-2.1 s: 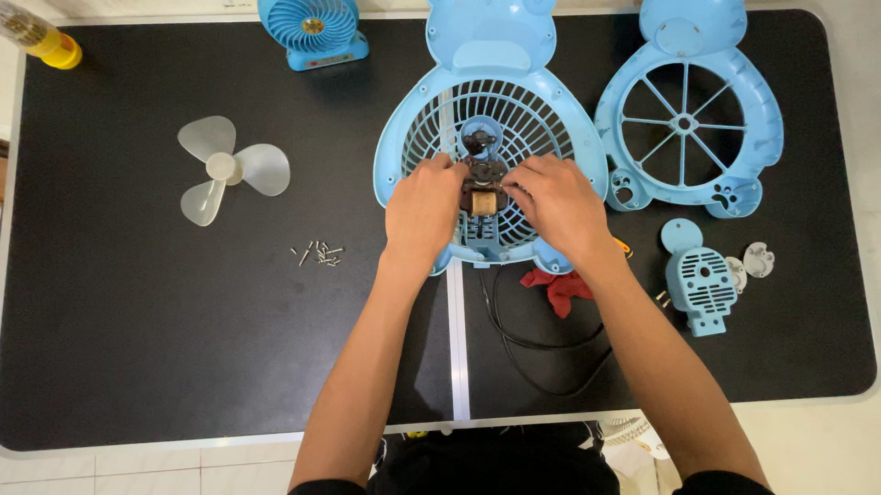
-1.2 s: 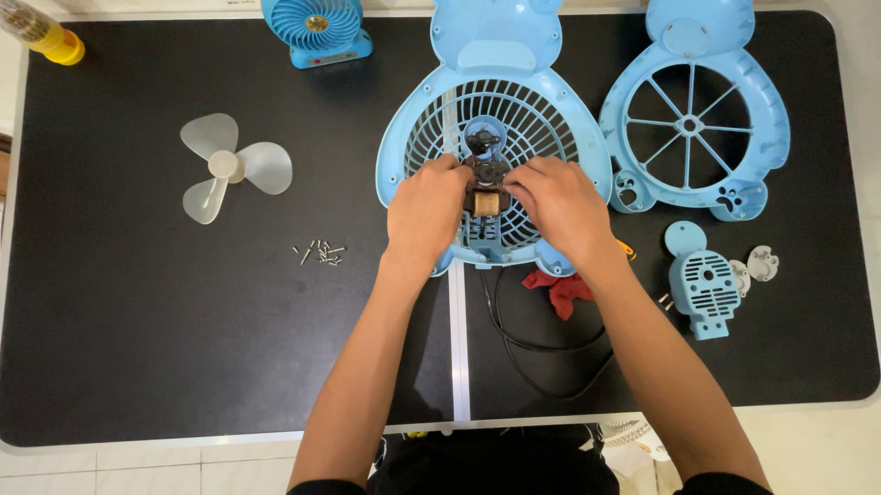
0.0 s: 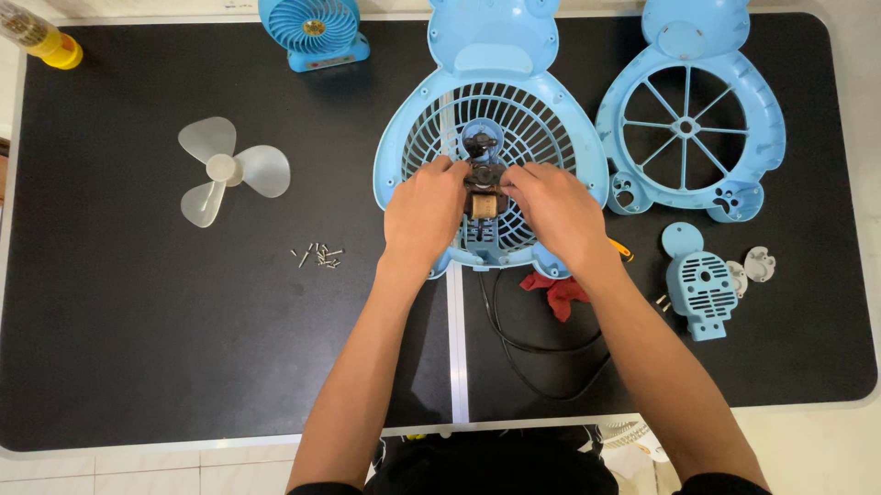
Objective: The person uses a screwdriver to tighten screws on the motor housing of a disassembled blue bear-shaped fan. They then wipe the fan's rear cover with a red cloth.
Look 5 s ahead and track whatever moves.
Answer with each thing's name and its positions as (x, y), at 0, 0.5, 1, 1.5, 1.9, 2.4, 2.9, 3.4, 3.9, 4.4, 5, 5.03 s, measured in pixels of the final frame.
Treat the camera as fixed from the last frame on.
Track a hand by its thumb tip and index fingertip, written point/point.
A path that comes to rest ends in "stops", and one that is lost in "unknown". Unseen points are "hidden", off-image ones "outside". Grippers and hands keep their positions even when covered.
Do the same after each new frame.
orange and black screwdriver: (618, 247) (618, 247) (618, 247) (618, 247) (618, 247) (618, 247) (618, 247) (618, 247) (605, 240) (707, 197) (554, 171) (551, 170)
left hand: (459, 187)/(463, 171) (474, 204)/(488, 195) (472, 211)/(481, 213) (474, 209)/(486, 207) (460, 185)/(458, 177) (457, 192)/(459, 175) (462, 189)/(468, 172) (508, 252)/(494, 210) (530, 259)/(488, 207) (538, 272)/(498, 200) (541, 280)/(500, 211) (541, 280)/(499, 211)
right hand: (506, 192)/(510, 188) (504, 191)/(509, 188) (505, 192)/(508, 186) (516, 176)/(524, 179) (506, 193)/(506, 188) (508, 192)/(510, 189) (503, 173)/(509, 165) (622, 192)/(632, 178) (599, 251)/(606, 231) (687, 200)/(703, 178) (549, 171)/(567, 141) (545, 170)/(563, 141)

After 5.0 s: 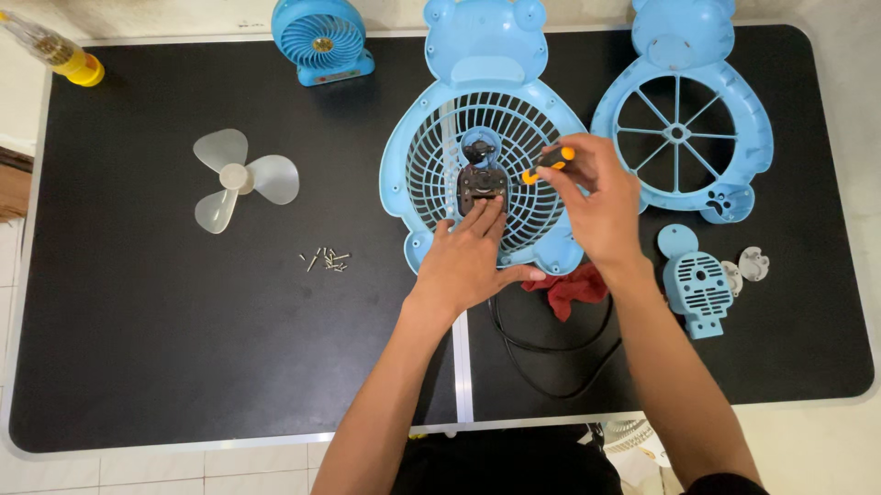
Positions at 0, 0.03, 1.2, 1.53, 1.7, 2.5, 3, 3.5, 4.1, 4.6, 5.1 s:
orange and black screwdriver: (545, 165) (542, 164) (527, 169) (520, 177) stops
right hand: (545, 173)/(562, 143) (542, 172)/(558, 144) (528, 177)/(541, 145) (520, 182)/(524, 155) (530, 178)/(521, 151) (534, 179)/(519, 162) (516, 187)/(522, 161) (524, 179)/(527, 159) (533, 178)/(516, 153) (520, 188)/(512, 162) (513, 200)/(527, 185)

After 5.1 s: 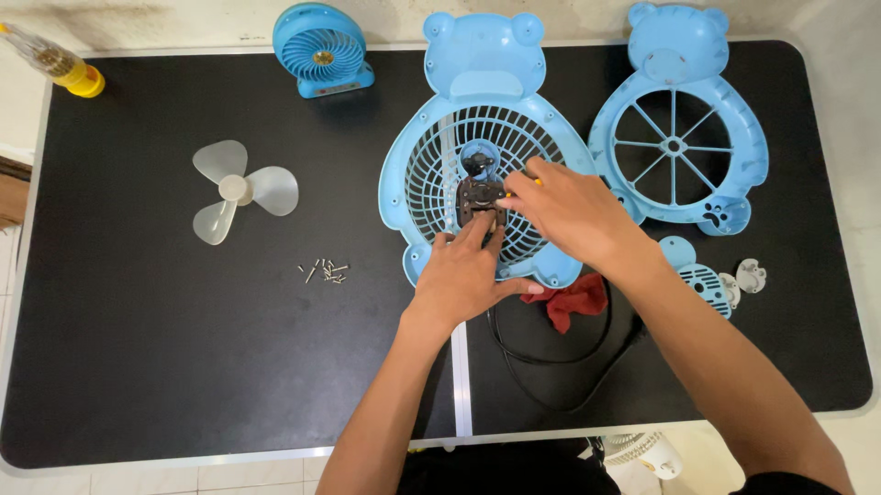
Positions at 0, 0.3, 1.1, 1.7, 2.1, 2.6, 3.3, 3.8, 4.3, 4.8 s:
right hand: (513, 211)/(528, 197) (516, 211)/(540, 186) (511, 207)/(533, 181) (517, 206)/(538, 184) (507, 210)/(523, 190) (507, 202)/(525, 178) (507, 202)/(522, 178) (511, 199)/(533, 189) (507, 199)/(531, 181) (516, 204)/(523, 180)

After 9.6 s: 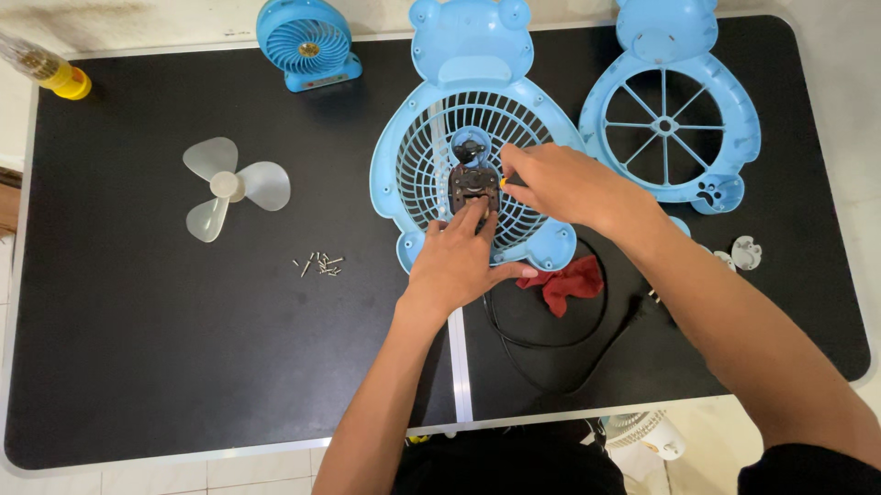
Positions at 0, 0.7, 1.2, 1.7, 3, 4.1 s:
right hand: (505, 192)/(516, 172) (492, 172)/(502, 163) (499, 188)/(502, 161) (503, 195)/(505, 181) (495, 183)/(519, 177) (501, 180)/(530, 178)

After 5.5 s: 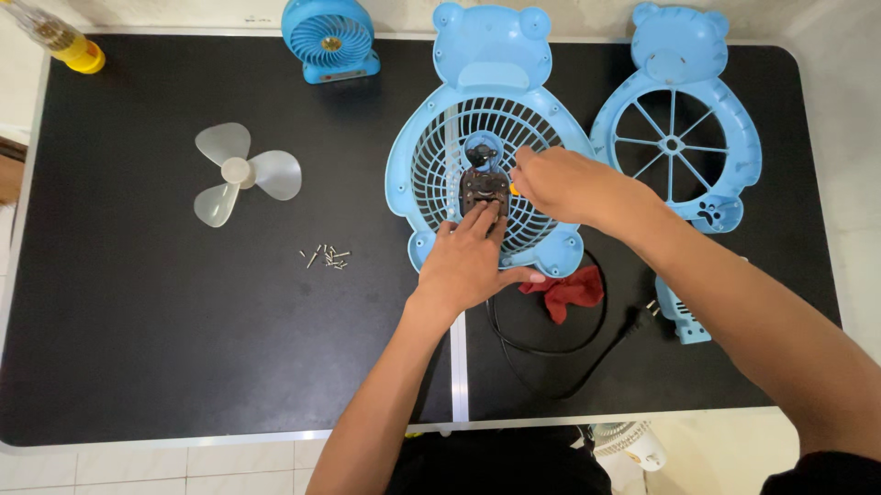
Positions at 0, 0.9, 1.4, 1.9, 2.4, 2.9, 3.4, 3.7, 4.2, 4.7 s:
right hand: (515, 179)/(533, 174) (511, 195)/(517, 187) (512, 193)/(516, 187) (516, 184)/(533, 177) (511, 182)/(540, 168) (512, 195)/(525, 176) (511, 192)/(516, 169) (506, 187)/(506, 141) (497, 185)/(498, 147) (522, 190)/(535, 157)

